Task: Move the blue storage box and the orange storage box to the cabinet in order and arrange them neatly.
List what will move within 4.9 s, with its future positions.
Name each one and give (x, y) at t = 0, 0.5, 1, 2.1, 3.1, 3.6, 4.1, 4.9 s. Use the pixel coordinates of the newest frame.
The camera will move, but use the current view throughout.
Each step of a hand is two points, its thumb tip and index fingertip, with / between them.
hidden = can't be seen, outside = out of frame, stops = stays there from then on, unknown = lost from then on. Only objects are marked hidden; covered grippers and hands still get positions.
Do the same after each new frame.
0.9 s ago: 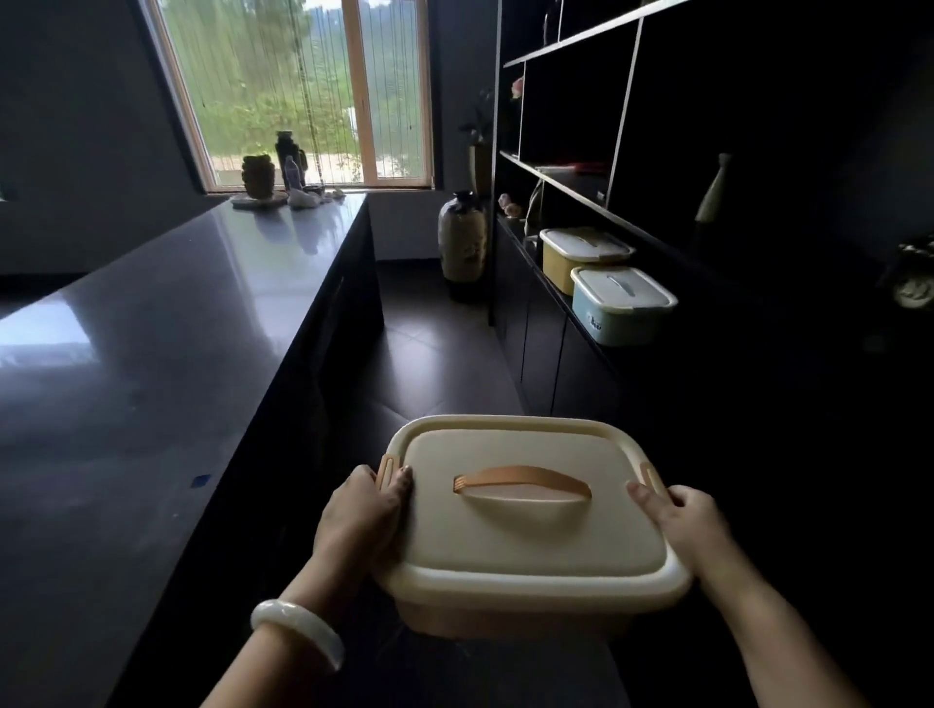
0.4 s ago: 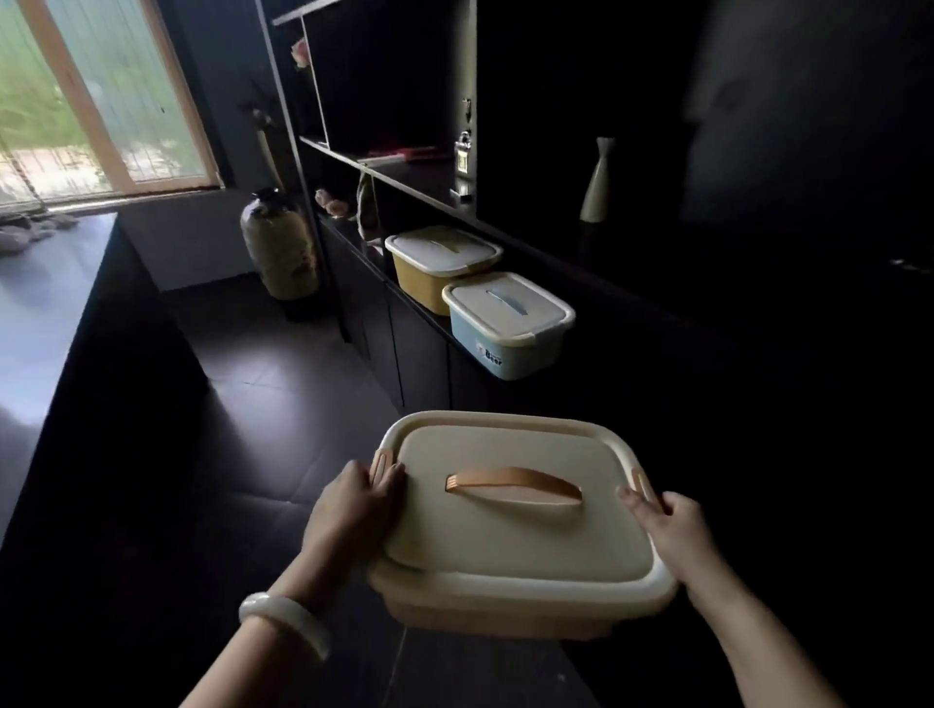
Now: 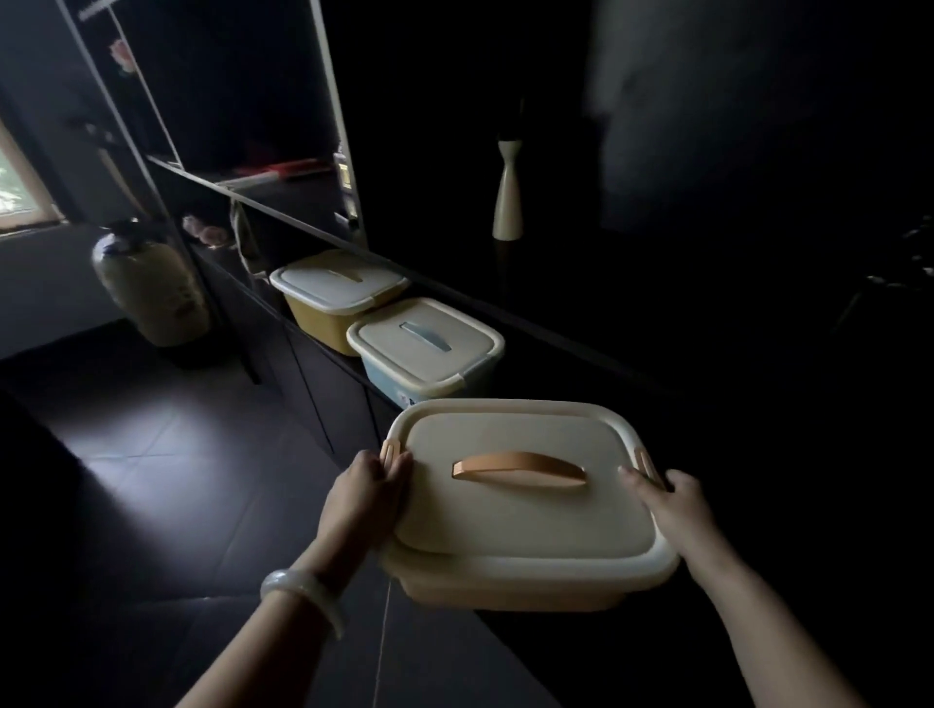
orange storage box with white lid: (522, 496) (568, 466) (568, 465) (544, 437) stops
left hand: (403, 448)/(382, 478) (489, 399)/(470, 418) (492, 408)/(471, 426) (489, 450)/(481, 419) (490, 438)/(479, 407) (490, 439)/(479, 411) (494, 445)/(478, 409) (499, 444)/(484, 407)
right hand: (622, 471)/(645, 496) (663, 468)/(679, 498) (663, 484)/(714, 508) (639, 466)/(669, 495) (642, 455)/(669, 489) stops

